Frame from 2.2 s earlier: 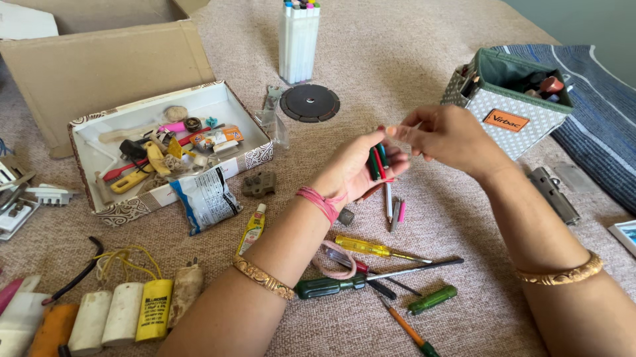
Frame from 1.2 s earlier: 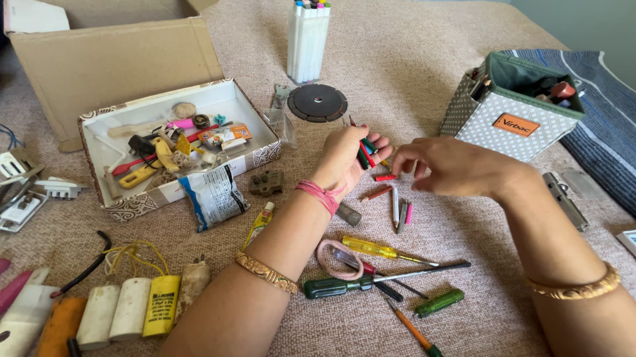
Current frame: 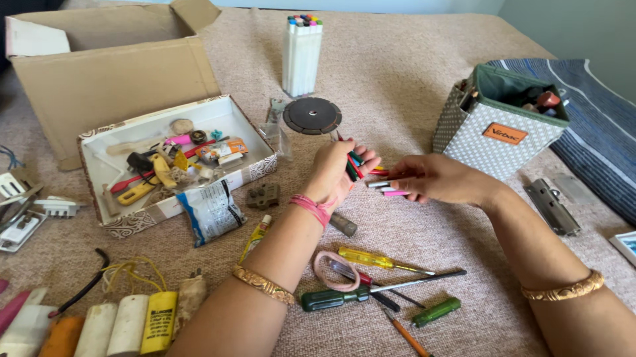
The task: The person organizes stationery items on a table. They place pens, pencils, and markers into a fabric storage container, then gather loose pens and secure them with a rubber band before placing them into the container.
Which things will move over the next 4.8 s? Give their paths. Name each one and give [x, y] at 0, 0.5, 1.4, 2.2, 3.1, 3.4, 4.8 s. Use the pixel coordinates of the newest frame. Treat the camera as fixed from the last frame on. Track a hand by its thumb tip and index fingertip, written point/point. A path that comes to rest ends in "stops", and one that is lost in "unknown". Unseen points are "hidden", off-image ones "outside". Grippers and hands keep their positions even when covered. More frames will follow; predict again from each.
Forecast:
bundle of colored pencils: [353, 165] [354, 162] [387, 175] [348, 152] [342, 147] [343, 147] [372, 177]
white pencil: [388, 188] [405, 194] [405, 194] [391, 193] [340, 137] [341, 139] hidden
grey pencil: [379, 183] [395, 166] [396, 168] hidden hidden hidden hidden
left hand: [354, 140]/[354, 144] [353, 137]/[356, 140] [392, 150]/[403, 154] [350, 122]/[345, 129] [344, 121]/[342, 121] [346, 122]/[338, 121] [392, 153]/[386, 161]
right hand: [394, 187]/[390, 185] [415, 168]/[404, 158] [412, 144]/[406, 133] [401, 200]/[400, 190] [380, 177]/[368, 164] [365, 193]/[357, 182] [388, 183]/[392, 176]

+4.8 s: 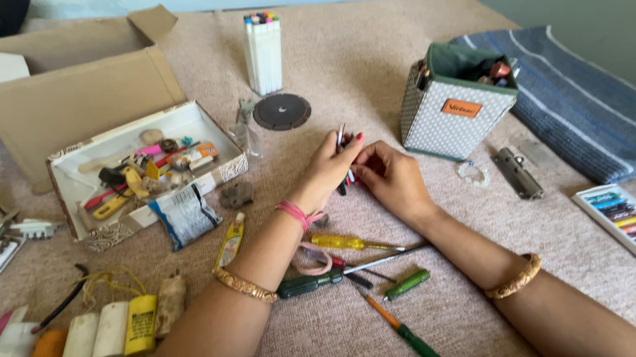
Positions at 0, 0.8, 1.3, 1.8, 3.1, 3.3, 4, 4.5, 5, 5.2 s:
bundle of colored pencils: [345, 167] [357, 158] [346, 151] [404, 171] [362, 170] [365, 179] [271, 185] [341, 115] [352, 105] [363, 103]
pink elastic band: [313, 258] [313, 258] [313, 258] [313, 258] hidden hidden [319, 270] [355, 91] [356, 98] [363, 96]
left hand: [361, 141]/[357, 149] [372, 172]/[363, 153] [361, 146]/[357, 134] [431, 161]/[410, 138] [352, 120]/[348, 132] [356, 133]/[347, 140] [238, 124]/[245, 135] [312, 54]/[317, 67] [328, 51]/[334, 60] [336, 41]/[344, 52]
right hand: [358, 171]/[362, 163] [377, 192]/[377, 170] [388, 156]/[388, 151] [424, 142]/[384, 152] [375, 200]/[373, 167] [373, 206]/[370, 169] [345, 311]/[330, 290] [361, 99]/[353, 91] [357, 127]/[359, 73] [363, 126]/[369, 67]

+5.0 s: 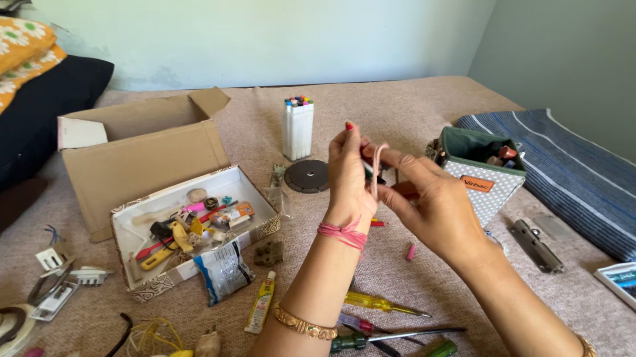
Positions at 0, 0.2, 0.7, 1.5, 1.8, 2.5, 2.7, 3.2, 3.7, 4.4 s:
bundle of colored pencils: [372, 172] [382, 172] [395, 164] [408, 172] [401, 172] [411, 179] [403, 176] [389, 170] [384, 163] [389, 155]
pink elastic band: [377, 169] [383, 168] [390, 168] [399, 160] [395, 158] [403, 177] [411, 165] [423, 164] [417, 166] [410, 170]
left hand: [354, 128]/[358, 134] [361, 123]/[367, 130] [365, 123]/[378, 138] [385, 128]/[386, 136] [378, 124]/[383, 136] [391, 126]/[395, 146] [384, 115]/[387, 141] [362, 102]/[372, 116] [353, 108]/[363, 122] [361, 117]/[368, 125]
right hand: [379, 195]/[381, 152] [384, 194]/[390, 149] [391, 190]/[414, 153] [394, 188]/[411, 152] [390, 188]/[413, 151] [395, 206]/[430, 172] [406, 212]/[423, 182] [447, 163]/[415, 150] [411, 182]/[403, 156] [407, 174]/[409, 153]

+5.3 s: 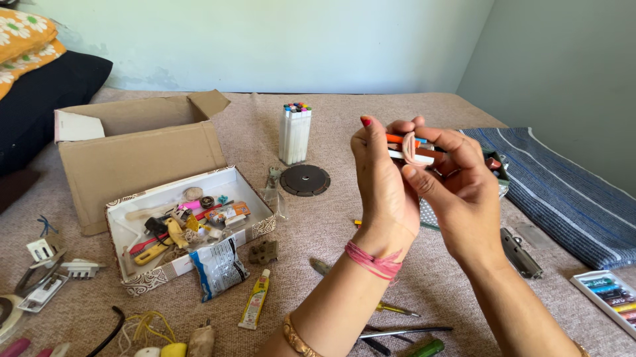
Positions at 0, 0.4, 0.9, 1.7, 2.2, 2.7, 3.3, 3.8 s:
bundle of colored pencils: [409, 150] [445, 137] [442, 144] [419, 138] [421, 144] [418, 148] [413, 159] [413, 163]
pink elastic band: [409, 149] [449, 131] [445, 141] [429, 145] [420, 147] [411, 154] [413, 159] [405, 163]
left hand: [366, 120]/[385, 126] [418, 128]/[425, 134] [430, 131]/[442, 149] [416, 123]/[421, 141] [405, 121]/[423, 156] [403, 124]/[418, 145] [397, 112]/[408, 146] [407, 122]/[400, 150]
right hand: [409, 172]/[422, 134] [467, 137]/[474, 128] [451, 151]/[458, 137] [416, 176]/[419, 164] [422, 165]/[431, 148] [428, 161]/[444, 134] [424, 176]/[423, 149] [412, 177]/[411, 149]

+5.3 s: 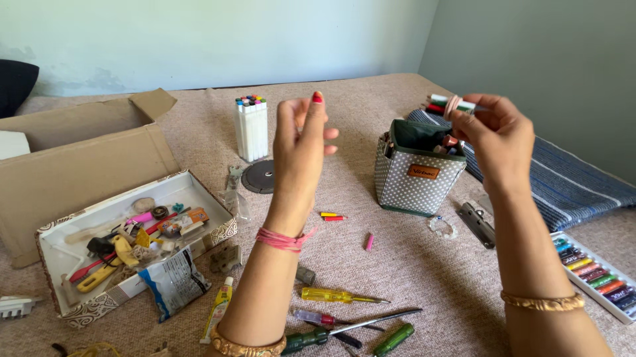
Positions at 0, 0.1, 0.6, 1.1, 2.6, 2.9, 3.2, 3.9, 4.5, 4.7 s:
bundle of colored pencils: [452, 106] [442, 117] [414, 138] hidden hidden hidden hidden hidden hidden hidden
pink elastic band: [452, 106] [442, 117] [415, 138] hidden hidden hidden hidden hidden hidden hidden
grey dotted fabric organizer: [420, 169] [420, 169] [420, 169] [420, 169] [420, 169] [420, 169] [420, 169] [417, 166] [393, 176] [394, 179]
short pink pencil: [369, 241] [369, 241] [369, 241] [369, 241] hidden hidden [362, 161] [348, 164] hidden hidden
short red pencil: [334, 218] [334, 218] [334, 218] [334, 218] [392, 199] [405, 167] [394, 183] [364, 166] [341, 153] [343, 150]
short yellow pencil: [328, 214] [328, 214] [328, 214] [328, 214] [395, 190] [412, 147] [397, 162] [422, 141] [437, 156] [447, 163]
left hand: [318, 100]/[320, 109] [313, 99]/[315, 108] [324, 103]/[321, 108] [319, 102]/[316, 111] [379, 247]/[369, 233] [374, 232]/[370, 230] [367, 167]/[371, 169] [360, 167]/[362, 167] [340, 148]/[340, 152] [344, 147]/[343, 151]
right hand: [458, 110]/[461, 97] [449, 124]/[453, 112] [422, 138]/[430, 128] [410, 131]/[409, 125] [396, 191]/[389, 184] [411, 152]/[407, 141] [392, 169]/[393, 157] [413, 139]/[422, 128] [431, 166]/[417, 164] [444, 170]/[429, 163]

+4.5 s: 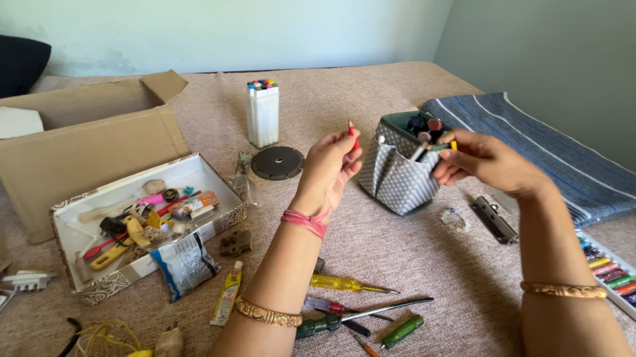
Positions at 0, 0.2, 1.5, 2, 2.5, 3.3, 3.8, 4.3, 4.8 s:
short pink pencil: hidden hidden [375, 149] [377, 151] [385, 149] [398, 145] [385, 191] [394, 227] [387, 161]
short red pencil: [354, 138] [357, 134] [397, 156] [395, 163] [404, 163] hidden hidden hidden hidden
left hand: [353, 134]/[352, 138] [357, 132]/[355, 136] [396, 148]/[396, 148] [400, 153]/[400, 154] [368, 155]/[374, 142] [381, 138]/[385, 130] [324, 98]/[329, 101] [387, 226]/[396, 219] [386, 163]/[380, 159]
right hand: [445, 155]/[431, 153] [459, 160]/[443, 152] [403, 143]/[400, 130] [404, 154]/[397, 138] [408, 150]/[400, 138] [417, 141]/[412, 133] [427, 147]/[424, 137] [453, 166]/[437, 147] [439, 171]/[431, 149]

